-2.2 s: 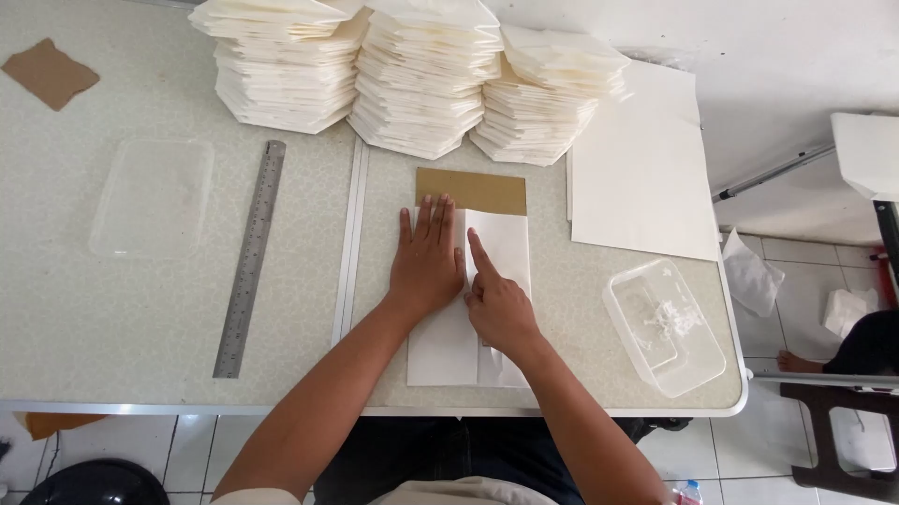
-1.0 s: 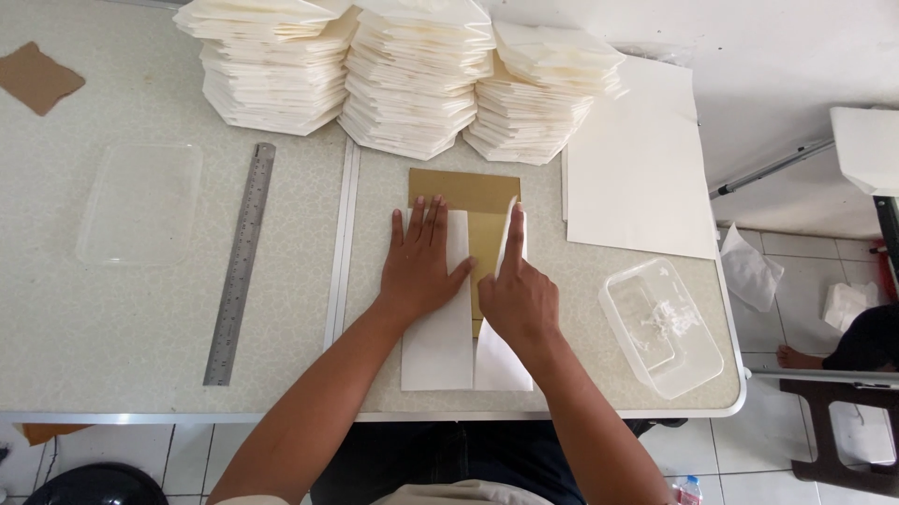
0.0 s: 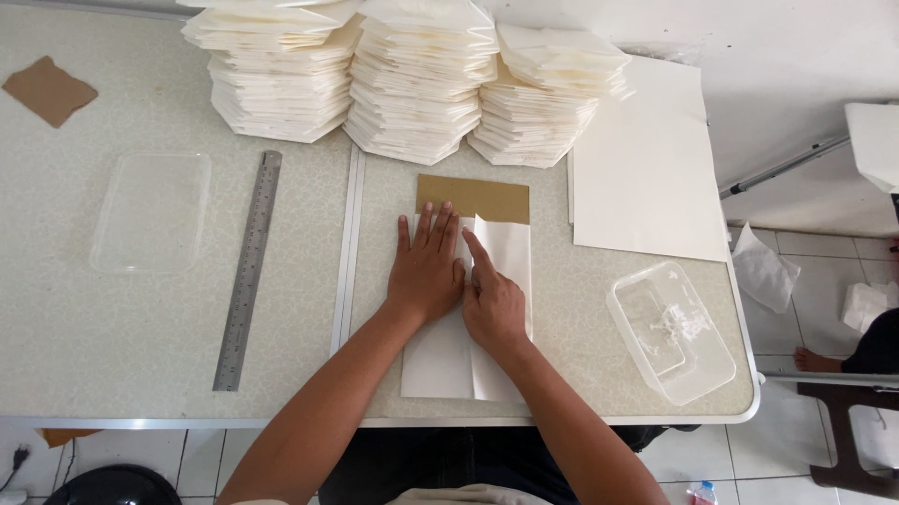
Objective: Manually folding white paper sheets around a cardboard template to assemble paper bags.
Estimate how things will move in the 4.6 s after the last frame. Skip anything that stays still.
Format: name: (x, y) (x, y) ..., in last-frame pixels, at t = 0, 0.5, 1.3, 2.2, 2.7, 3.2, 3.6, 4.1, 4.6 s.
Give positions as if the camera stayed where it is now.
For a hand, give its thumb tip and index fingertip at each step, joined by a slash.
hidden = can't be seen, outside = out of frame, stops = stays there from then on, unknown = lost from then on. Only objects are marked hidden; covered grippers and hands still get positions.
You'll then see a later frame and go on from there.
left hand: (458, 260)/(457, 216) (458, 264)/(462, 223) (460, 259)/(461, 222) (465, 272)/(453, 268) (467, 281)/(450, 268) (470, 316)/(451, 269) (469, 340)/(449, 280) (451, 347)/(441, 286) (453, 353)/(443, 289)
right hand: (472, 285)/(466, 232) (468, 291)/(472, 232) (461, 287)/(466, 232) (469, 303)/(483, 240) (464, 291)/(484, 243) (451, 328)/(482, 264) (450, 350)/(478, 277) (437, 371)/(460, 301) (474, 363)/(468, 297)

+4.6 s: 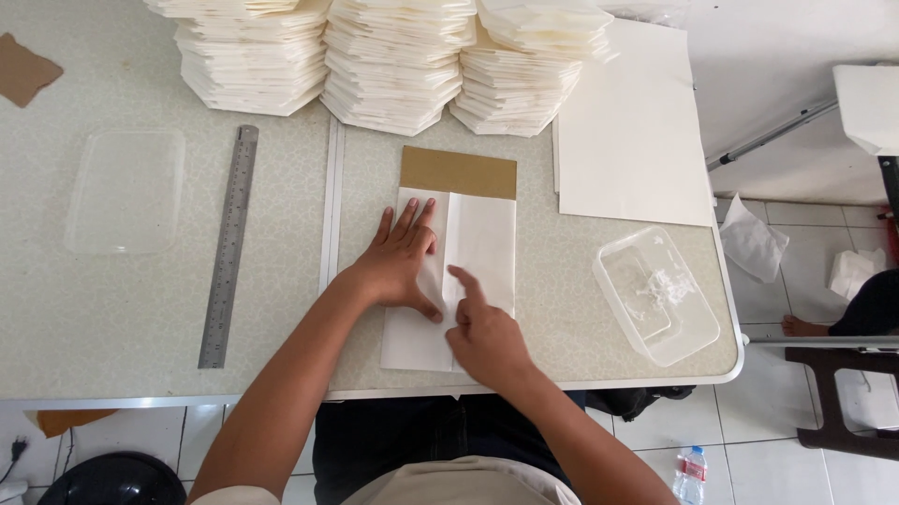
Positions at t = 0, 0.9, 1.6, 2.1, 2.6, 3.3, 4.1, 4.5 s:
left hand: (440, 325)/(429, 262) (445, 328)/(436, 263) (436, 292)/(437, 263) (435, 273)/(437, 268) (450, 269)/(443, 269) (449, 275)/(441, 269) (448, 274)/(439, 253) (451, 261)/(440, 224)
right hand: (461, 333)/(454, 268) (453, 335)/(438, 283) (458, 338)/(443, 285) (448, 337)/(440, 279) (467, 318)/(485, 253) (471, 266)/(475, 216) (457, 225)/(465, 173) (461, 227)/(488, 174)

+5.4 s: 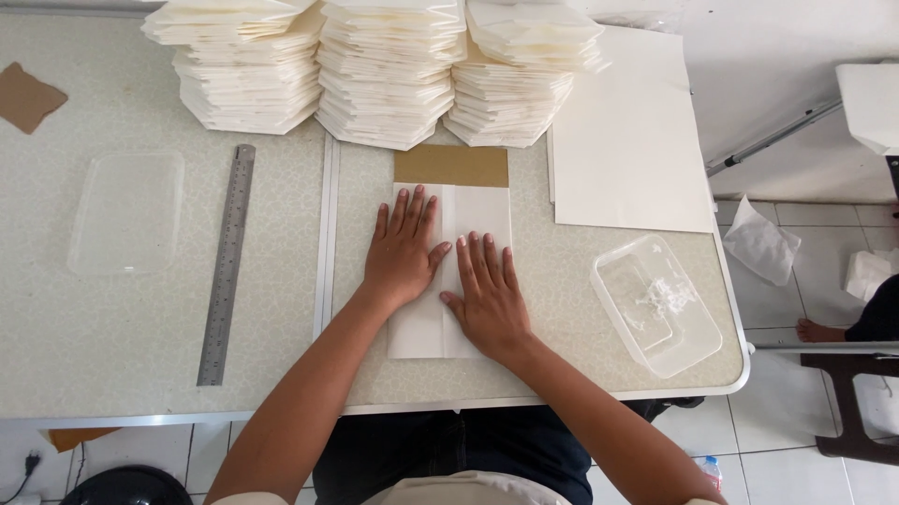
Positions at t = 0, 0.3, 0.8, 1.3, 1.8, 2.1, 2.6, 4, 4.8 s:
left hand: (450, 242)/(435, 200) (450, 242)/(436, 201) (448, 243)/(438, 199) (444, 251)/(433, 205) (459, 287)/(435, 211) (452, 263)/(407, 197) (429, 239)/(394, 198) (471, 258)/(442, 222) (452, 272)/(422, 228)
right hand: (441, 292)/(457, 242) (439, 330)/(455, 271) (436, 357)/(450, 296) (438, 251)/(459, 198) (465, 212)/(486, 158) (488, 206)/(515, 154) (495, 216)/(531, 157) (497, 275)/(530, 224) (481, 273)/(512, 231)

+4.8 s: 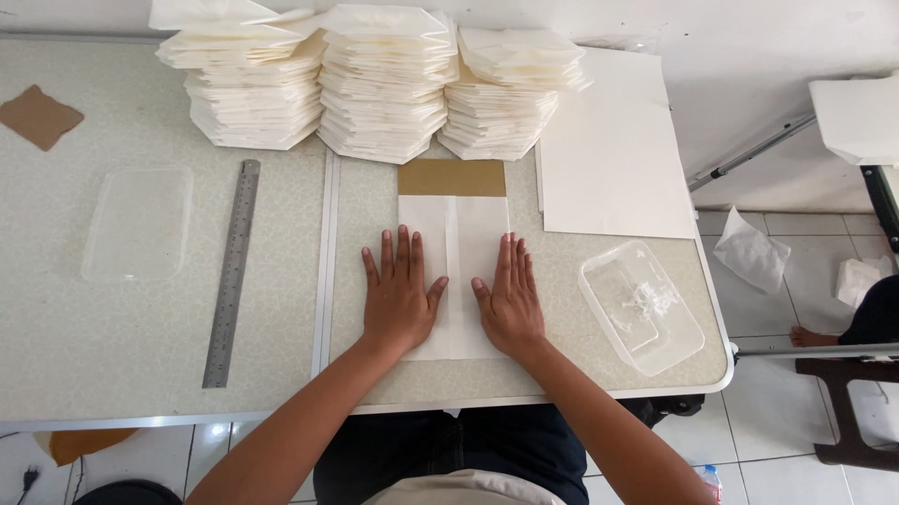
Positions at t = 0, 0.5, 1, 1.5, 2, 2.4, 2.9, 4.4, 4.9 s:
left hand: (446, 278)/(418, 237) (429, 231)/(405, 199) (446, 261)/(426, 201) (442, 358)/(453, 311) (436, 358)/(440, 326) (414, 362)/(424, 325) (419, 348)/(429, 323) (400, 344)/(399, 326) unknown
right hand: (473, 279)/(503, 238) (485, 277)/(519, 228) (451, 362)/(453, 301) (455, 355)/(437, 337) (462, 348)/(467, 295) (473, 362)/(469, 295) (473, 362)/(468, 296) (485, 319)/(441, 284) (471, 324)/(441, 286)

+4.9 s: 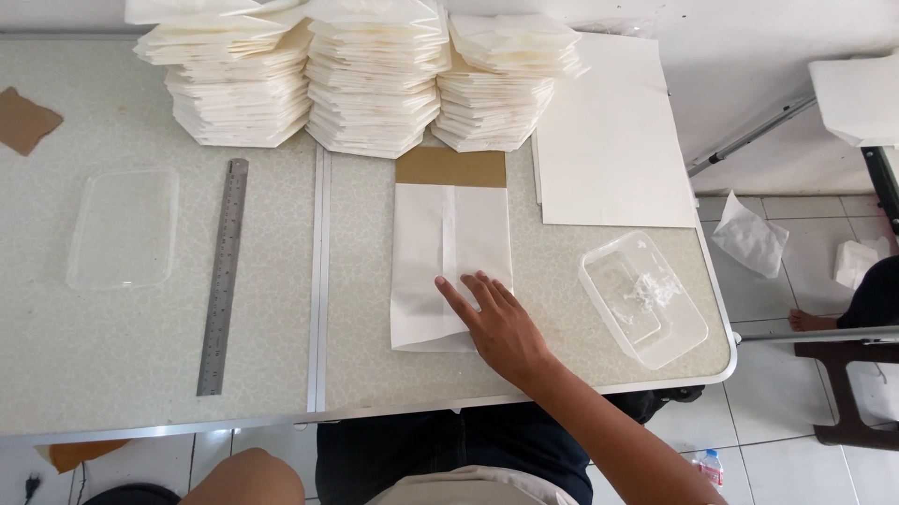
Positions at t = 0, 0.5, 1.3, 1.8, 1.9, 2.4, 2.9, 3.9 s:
right hand: (470, 322)/(439, 285) (474, 322)/(443, 282) (465, 319)/(455, 263) (465, 306)/(455, 250) (466, 302)/(455, 246) (476, 284)/(481, 209) (472, 279)/(481, 202) (462, 276)/(499, 220)

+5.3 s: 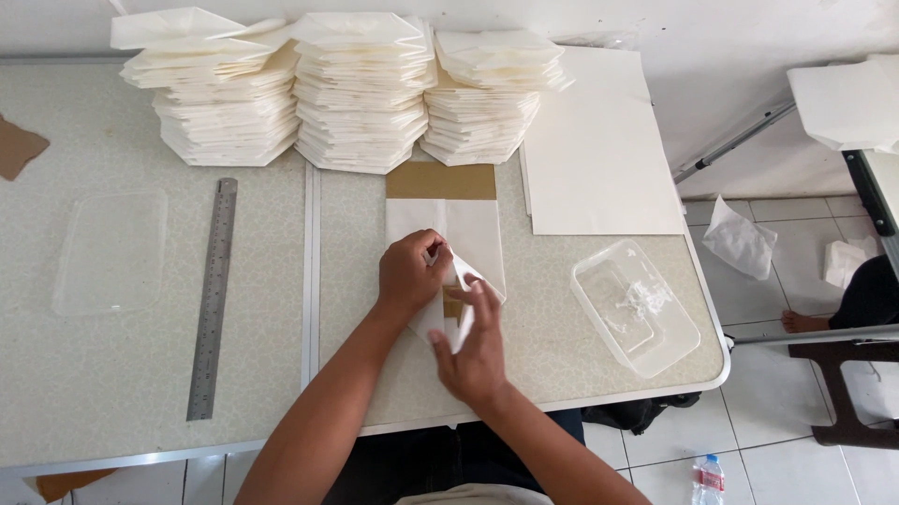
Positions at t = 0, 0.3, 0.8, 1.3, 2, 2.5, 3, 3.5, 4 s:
right hand: (433, 332)/(475, 283) (486, 274)/(525, 234) (475, 278)/(498, 226) (482, 274)/(499, 228) (458, 260)/(469, 224) (451, 273)/(473, 220) (456, 252)/(461, 207) (462, 239)/(461, 202) (460, 227)/(467, 196)

